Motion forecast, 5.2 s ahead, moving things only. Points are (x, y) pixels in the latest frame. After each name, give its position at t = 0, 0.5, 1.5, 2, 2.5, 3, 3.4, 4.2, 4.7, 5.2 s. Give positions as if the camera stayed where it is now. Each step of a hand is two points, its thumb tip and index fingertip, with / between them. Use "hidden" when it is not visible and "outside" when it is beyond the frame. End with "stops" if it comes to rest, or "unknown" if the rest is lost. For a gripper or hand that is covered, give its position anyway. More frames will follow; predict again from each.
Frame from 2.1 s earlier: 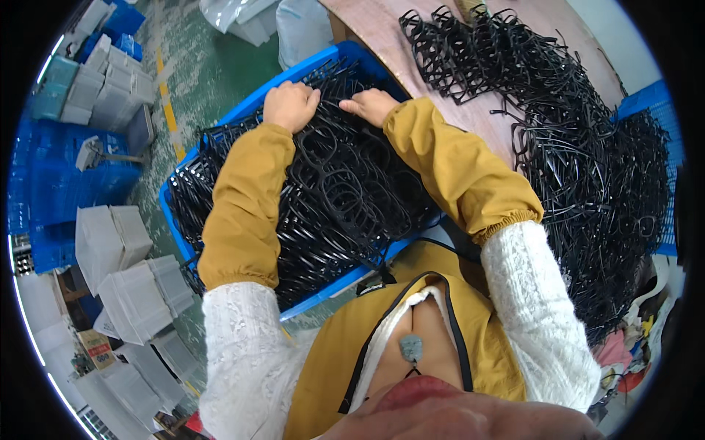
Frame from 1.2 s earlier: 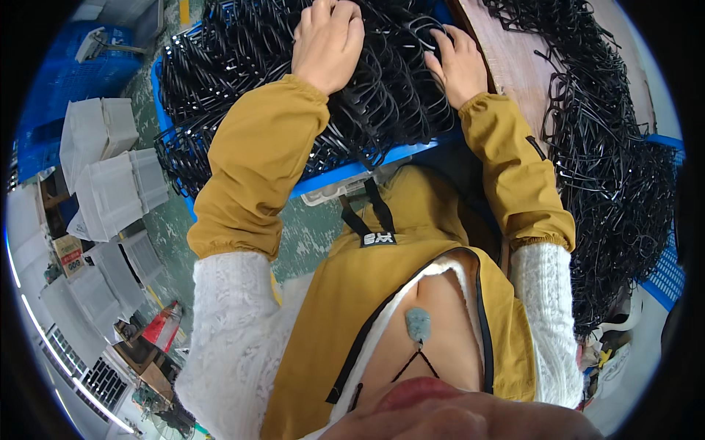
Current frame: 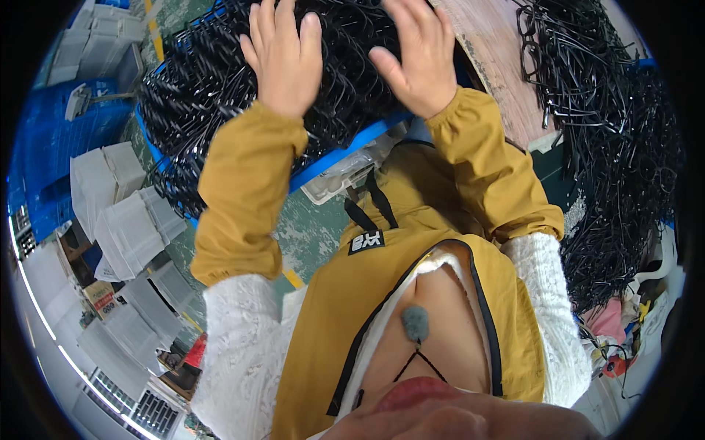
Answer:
left hand: (312, 17)/outside (330, 30)/(313, 1) (161, 13)/(164, 15) (176, 35)/(173, 32) (230, 9)/(212, 3) (314, 63)/(292, 26) (294, 94)/(276, 65) (560, 56)/(556, 30) outside outside
right hand: (369, 63)/(375, 21) (395, 29)/(405, 3) (309, 77)/(288, 38) (301, 78)/(279, 35) (329, 56)/(328, 20) (367, 52)/(371, 21) (385, 72)/(394, 34) (585, 84)/(604, 64) unknown

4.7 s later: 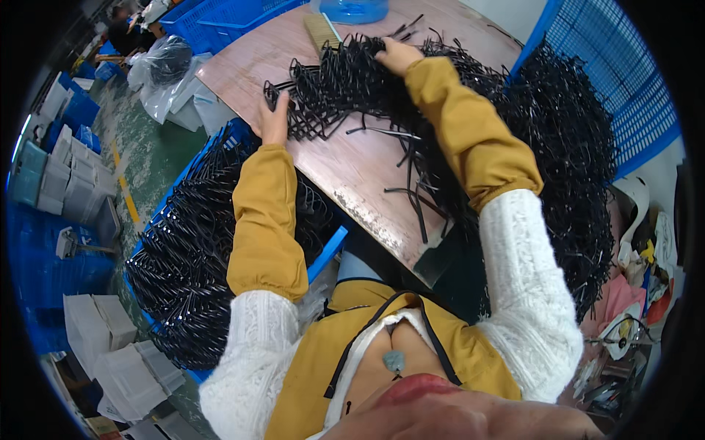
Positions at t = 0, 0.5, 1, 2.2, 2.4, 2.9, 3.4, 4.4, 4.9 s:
stack of black eyeglass frames: (336, 82) (337, 78) (331, 79) (154, 262) (159, 255) (154, 272) (166, 262) (164, 251) (164, 251)
left hand: (284, 92)/(259, 93) (284, 95)/(268, 75) (241, 113)/(230, 98) (137, 303)/(123, 298) (166, 296)/(130, 291) (190, 307)/(160, 289) (138, 246)/(136, 243) (102, 260)/(95, 252) (129, 248)/(116, 236)
right hand: (383, 45)/(391, 35) (384, 48)/(381, 34) (394, 14)/(394, 20) (147, 242)/(145, 213) (148, 237)/(148, 210) (172, 256)/(155, 231) (171, 260)/(160, 239) (145, 256)/(144, 220) (181, 280)/(164, 249)

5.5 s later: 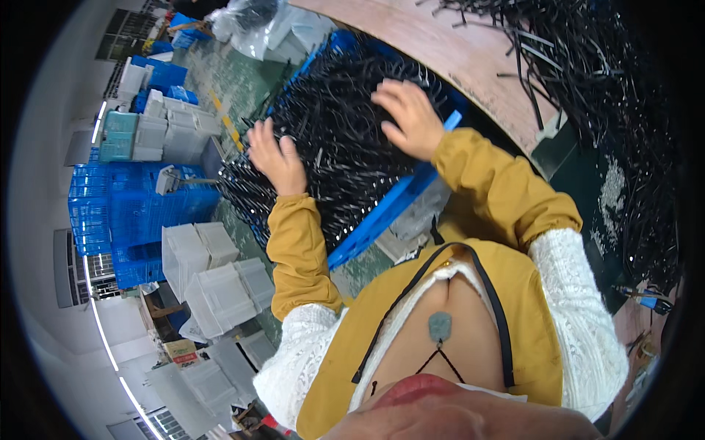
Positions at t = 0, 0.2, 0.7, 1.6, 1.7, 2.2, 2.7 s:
left hand: (289, 137)/(273, 118) (361, 151)/(350, 125) (411, 213)/(403, 194) (336, 206)/(327, 194) (391, 201)/(391, 187) (387, 137)/(371, 107) (454, 151)/(463, 140)
right hand: (383, 128)/(372, 100) (377, 130)/(371, 103) (410, 134)/(402, 119) (448, 171)/(444, 170) (447, 176)/(443, 176) (468, 170)/(463, 170) (565, 226)/(566, 224)

